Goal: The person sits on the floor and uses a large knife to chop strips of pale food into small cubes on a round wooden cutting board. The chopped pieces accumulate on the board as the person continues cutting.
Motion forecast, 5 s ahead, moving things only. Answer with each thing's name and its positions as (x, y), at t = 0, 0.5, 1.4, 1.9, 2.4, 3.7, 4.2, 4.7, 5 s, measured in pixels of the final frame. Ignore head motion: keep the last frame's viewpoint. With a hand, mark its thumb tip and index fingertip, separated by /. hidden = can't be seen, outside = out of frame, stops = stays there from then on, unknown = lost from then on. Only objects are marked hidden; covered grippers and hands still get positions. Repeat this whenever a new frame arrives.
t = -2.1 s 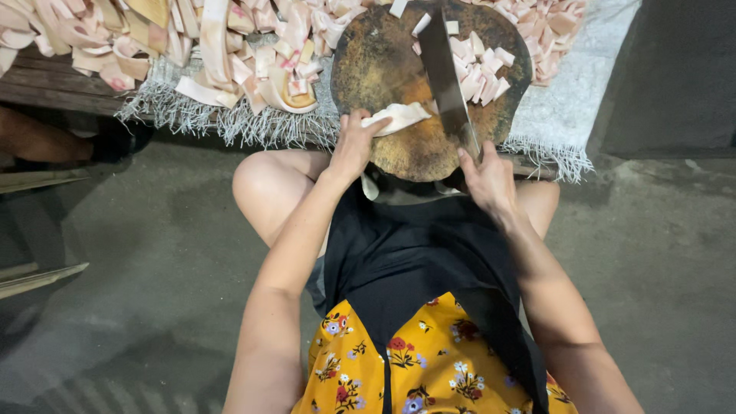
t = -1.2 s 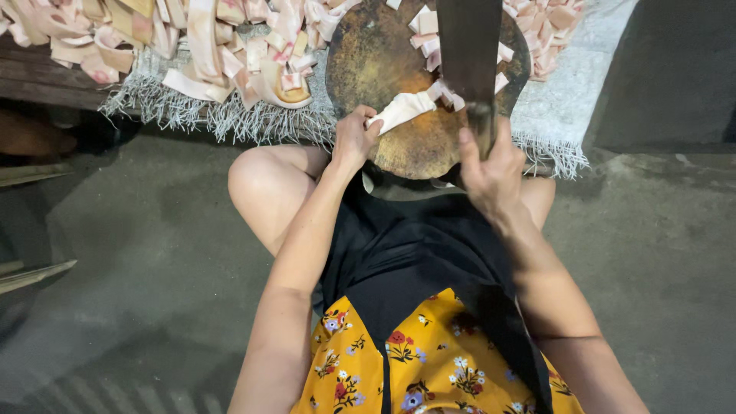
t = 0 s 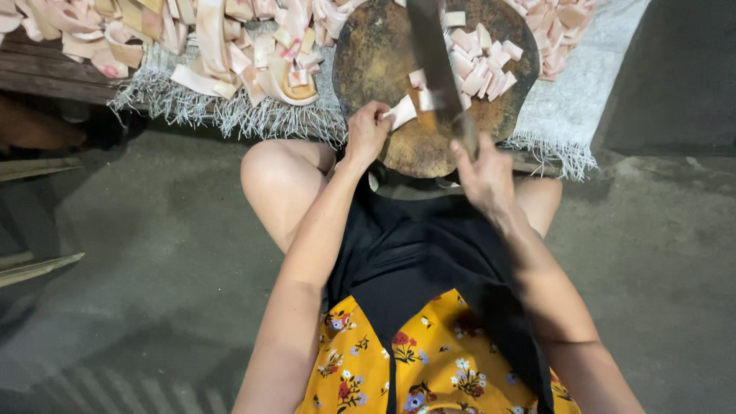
large cleaver knife: (435, 63) (409, 86) (427, 55) (434, 110) (456, 75) (453, 71) stops
pale pork skin strip: hidden hidden hidden hidden (289, 16) (417, 111) stops
left hand: (391, 116)/(385, 110) (392, 116)/(386, 112) (385, 113)/(384, 96) (321, 30)/(330, 1) (292, 12)/(287, 1) (388, 115)/(387, 108) (390, 113)/(388, 109) (401, 118)/(394, 108) (393, 117)/(389, 113)
right hand: (456, 144)/(470, 139) (432, 158)/(451, 157) (445, 147)/(459, 139) (466, 165)/(482, 163) (470, 150)/(488, 151) (464, 143)/(483, 144) stops

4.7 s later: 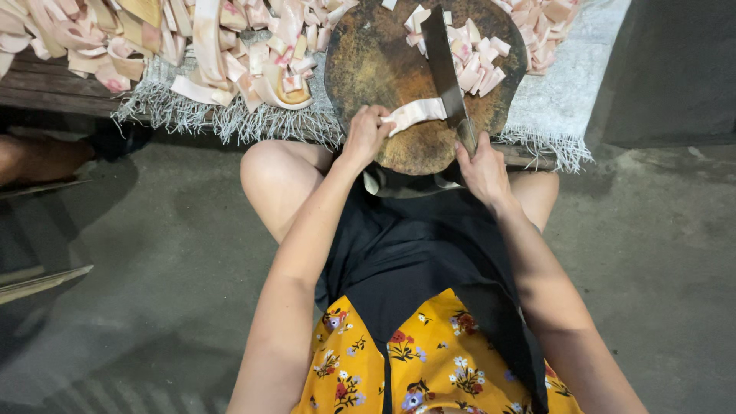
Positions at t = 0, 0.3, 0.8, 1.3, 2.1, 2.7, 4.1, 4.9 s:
large cleaver knife: (444, 71) (443, 72) (432, 57) (449, 52) (461, 52) (462, 47) (419, 62) (425, 51)
pale pork skin strip: (413, 113) (411, 114) (399, 114) (397, 112) (401, 113) (399, 108) (394, 114) (395, 116)
left hand: (393, 123)/(386, 114) (386, 123)/(382, 119) (373, 123)/(365, 117) (371, 124)/(363, 118) (376, 123)/(367, 116) (378, 119)/(370, 113) (382, 119)/(373, 113) (386, 116)/(383, 115)
right hand: (457, 144)/(475, 144) (460, 143)/(476, 145) (442, 146)/(460, 137) (464, 128)/(476, 125) (451, 138)/(467, 124) (460, 132)/(473, 120) (443, 141)/(459, 139) (446, 133)/(458, 129)

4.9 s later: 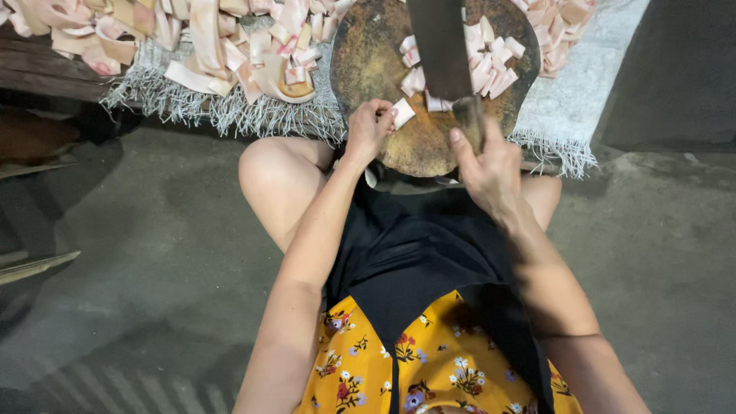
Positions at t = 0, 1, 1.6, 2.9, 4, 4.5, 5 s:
large cleaver knife: (440, 48) (539, 59) (511, 43) (474, 34) (473, 85) stops
pale pork skin strip: hidden hidden hidden hidden outside outside (419, 105)
heap of chopped pork skin pieces: (485, 60) (485, 60) outside hidden hidden hidden hidden
left hand: (392, 112)/(389, 112) (396, 105)/(392, 97) (472, 61)/(489, 25) unknown
right hand: (457, 134)/(469, 130) (515, 141)/(521, 149) (489, 113)/(505, 120) (484, 120)/(495, 125) (475, 163)/(491, 161) stops

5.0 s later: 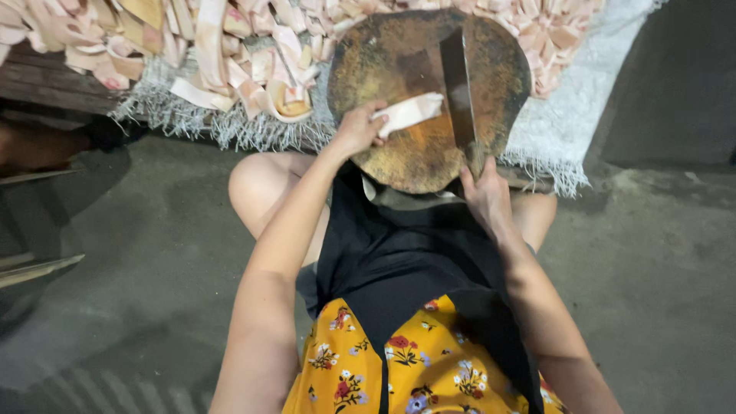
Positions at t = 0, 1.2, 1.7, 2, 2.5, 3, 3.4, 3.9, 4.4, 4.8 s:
large cleaver knife: (459, 92) (448, 62) (448, 63) (412, 88) (452, 63) (421, 70) (392, 93) (396, 76) (437, 101) (430, 105)
pale pork skin strip: (408, 113) (403, 113) (407, 112) (407, 113) (401, 116) (397, 117) (398, 120) (392, 120) hidden hidden
left hand: (385, 119)/(384, 106) (381, 121)/(375, 114) (387, 119)/(381, 112) (387, 121)/(381, 114) (391, 120)/(385, 112) (392, 116)/(384, 105) (385, 113)/(377, 108) (337, 89)/(338, 77) (320, 67)/(294, 67) (329, 47)/(307, 47)
right hand: (464, 167)/(481, 165) (450, 144)/(466, 136) (457, 145)/(471, 141) (433, 153)/(452, 148) (449, 148)/(463, 138) (441, 153)/(455, 153) (418, 161)/(436, 156) (428, 168)/(442, 162) (455, 174)/(470, 172) (446, 175)/(464, 173)

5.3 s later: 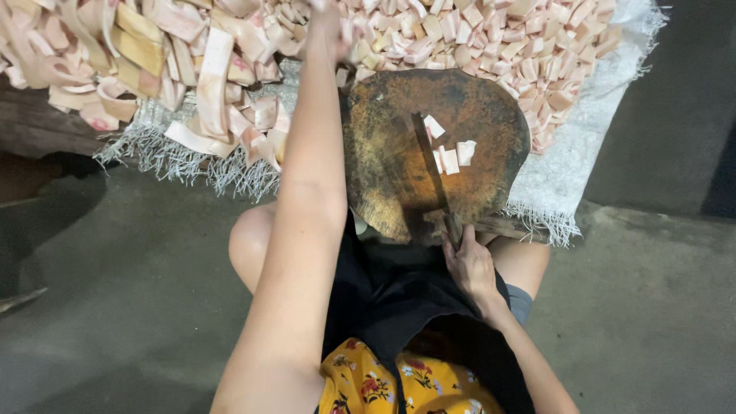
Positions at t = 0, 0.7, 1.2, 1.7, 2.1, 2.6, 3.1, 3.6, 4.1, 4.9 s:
large cleaver knife: (432, 170) (436, 152) (436, 143) (406, 157) (462, 145) (434, 140) (407, 150) (398, 154) (431, 144) (381, 169)
pale pork skin strip: (340, 32) (405, 169) (395, 202) (392, 206) (392, 202) (395, 199) (395, 199) (401, 198) stops
yellowish pork skin strip: (285, 167) (285, 167) (285, 167) (285, 167) (285, 167) (285, 167) (285, 167) (285, 167) (285, 167) (279, 143)
left hand: (341, 17)/(342, 7) (381, 153)/(378, 143) (361, 178)/(358, 176) (366, 185)/(360, 178) (372, 178)/(368, 172) (379, 177)/(375, 170) (381, 178)/(377, 171) (386, 176)/(382, 170) (378, 170)/(377, 162) (289, 146)/(259, 135)
right hand: (446, 236)/(462, 234) (445, 223)/(462, 215) (451, 223)/(465, 222) (426, 226)/(444, 223) (449, 224)/(463, 210) (446, 215)/(459, 212) (429, 221)/(444, 219) (423, 222)/(442, 215) (437, 229)/(453, 212) (416, 237)/(431, 232)

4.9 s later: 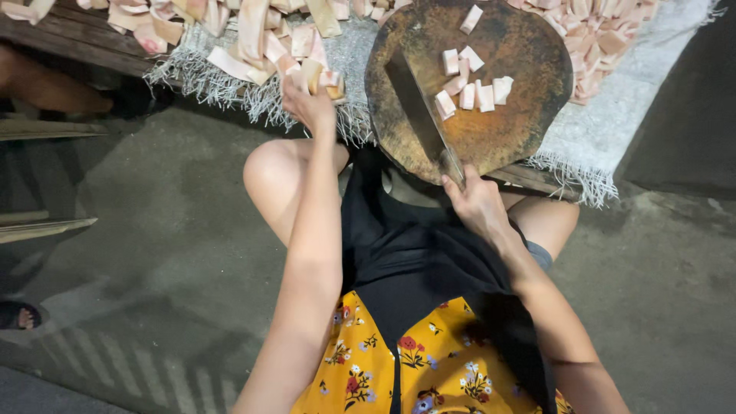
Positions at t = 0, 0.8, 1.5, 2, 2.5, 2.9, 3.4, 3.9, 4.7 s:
large cleaver knife: (416, 106) (475, 88) (479, 88) (478, 79) (455, 81) (487, 63) (445, 75) (487, 58) (450, 71)
yellowish pork skin strip: (313, 78) (325, 78) (353, 34) (425, 109) (428, 113) (427, 106) (427, 106) (431, 105) (427, 115)
left hand: (322, 86)/(293, 73) (305, 58)/(297, 43) (329, 15)/outside (399, 118)/(393, 111) (401, 118)/(395, 110) (394, 116)/(394, 112) (392, 115)/(389, 104) (397, 115)/(394, 107) (398, 126)/(392, 114)
right hand: (447, 178)/(463, 177) (482, 165)/(499, 163) (484, 163)/(501, 164) (484, 157)/(500, 160) (468, 154)/(486, 157) (496, 144)/(503, 151) (461, 153)/(479, 155) (495, 140)/(507, 134) (462, 156)/(479, 155)

